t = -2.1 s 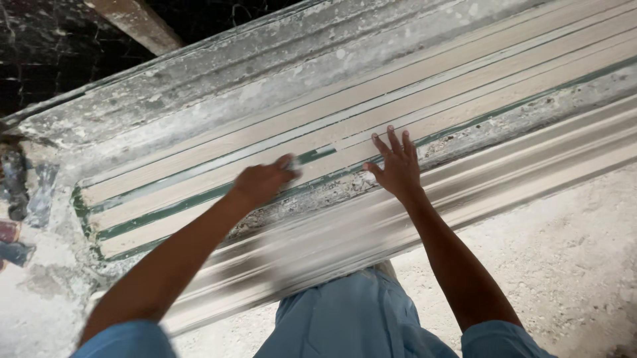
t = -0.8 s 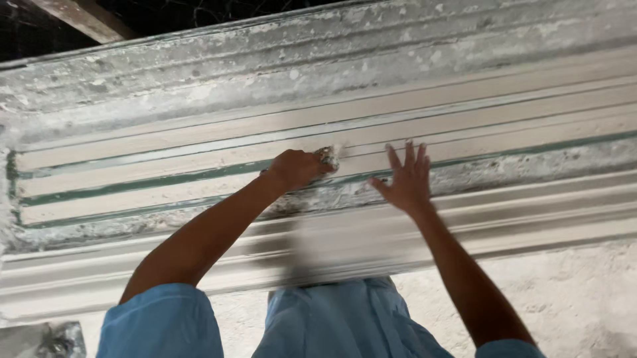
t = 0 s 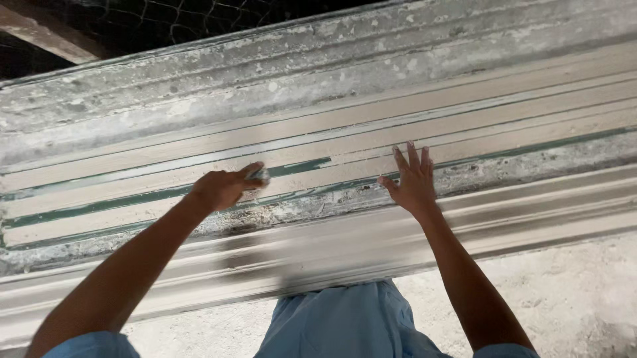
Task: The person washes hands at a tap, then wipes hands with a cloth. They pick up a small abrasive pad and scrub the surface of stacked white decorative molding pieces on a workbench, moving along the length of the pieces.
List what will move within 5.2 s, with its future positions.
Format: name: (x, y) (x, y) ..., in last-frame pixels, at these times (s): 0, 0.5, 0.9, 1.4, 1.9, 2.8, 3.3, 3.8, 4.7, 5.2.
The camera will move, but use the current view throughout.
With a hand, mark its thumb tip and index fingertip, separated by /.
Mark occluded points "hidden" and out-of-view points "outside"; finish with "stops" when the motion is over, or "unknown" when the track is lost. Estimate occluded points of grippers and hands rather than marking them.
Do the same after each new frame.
putty scraper with purple and yellow handle: (253, 177) (283, 175) (363, 166) (396, 155) (397, 146) (416, 149) (449, 139) (427, 145) (458, 141) (484, 133)
left hand: (257, 186)/(277, 179) (279, 183)/(302, 182) (356, 182)/(369, 179) (386, 168)/(391, 167) (376, 162)/(401, 156) (414, 160)/(414, 146) (447, 152)/(452, 149) (429, 155)/(431, 139) (475, 152)/(461, 135) (485, 143)/(497, 135)
right hand: (377, 180)/(396, 148) (381, 180)/(400, 147) (379, 183)/(403, 149) (385, 184)/(416, 149) (477, 163)/(496, 130) (479, 160)/(496, 129) (482, 159)/(499, 129) (481, 158)/(503, 128) (578, 145)/(589, 114) (577, 145)/(590, 114)

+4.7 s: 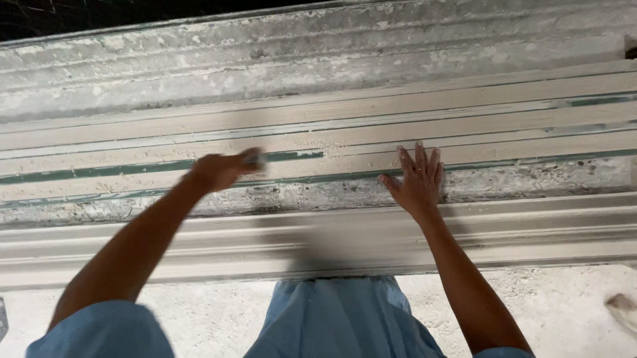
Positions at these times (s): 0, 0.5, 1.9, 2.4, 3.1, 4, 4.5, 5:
putty scraper with purple and yellow handle: (252, 160) (286, 154) (357, 147) (329, 156) (416, 144) (383, 151) (399, 147) (416, 143)
left hand: (261, 172)/(267, 154) (285, 164)/(304, 157) (350, 158)/(362, 148) (346, 167)/(345, 147) (418, 156)/(416, 139) (379, 160)/(397, 162) (395, 156)/(411, 158) (406, 152)/(427, 156)
right hand: (378, 176)/(399, 146) (381, 176)/(402, 146) (391, 173)/(411, 144) (472, 166)/(493, 135) (474, 166)/(495, 136) (474, 165)/(497, 136) (475, 165)/(498, 135) (475, 166)/(514, 135)

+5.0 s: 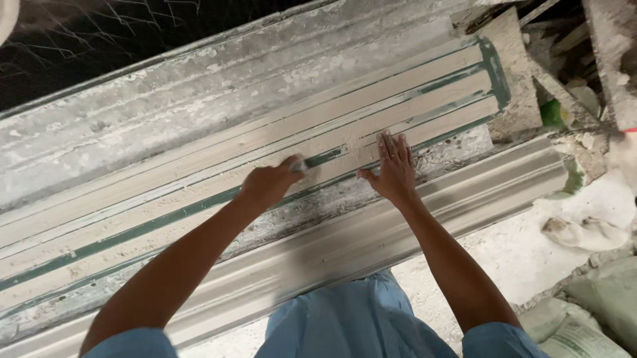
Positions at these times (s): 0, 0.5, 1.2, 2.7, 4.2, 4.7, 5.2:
putty scraper with purple and yellow handle: (294, 167) (306, 162) (314, 161) (452, 108) (442, 105) stops
left hand: (286, 179)/(308, 176) (299, 172)/(317, 167) (311, 171)/(332, 160) (454, 124)/(443, 108) (436, 118)/(443, 112) stops
right hand: (357, 171)/(382, 133) (354, 171)/(388, 128) (420, 150)/(441, 114) (470, 127)/(491, 88) (470, 127)/(498, 86) stops

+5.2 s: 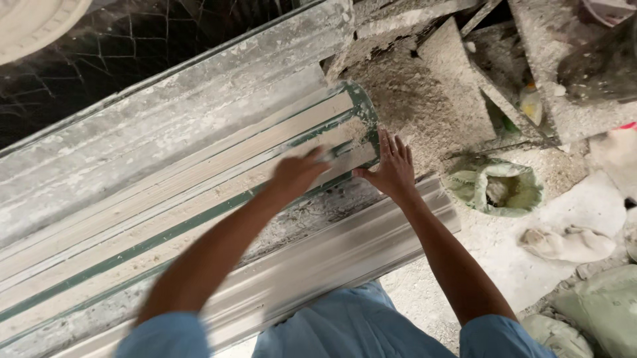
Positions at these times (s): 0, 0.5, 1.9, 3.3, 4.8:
putty scraper with purple and yellow handle: (320, 157) (311, 163) outside outside outside
left hand: (315, 169)/(328, 163) (312, 174)/(327, 169) outside outside outside
right hand: (351, 175)/(381, 128) (351, 176)/(391, 129) outside outside outside

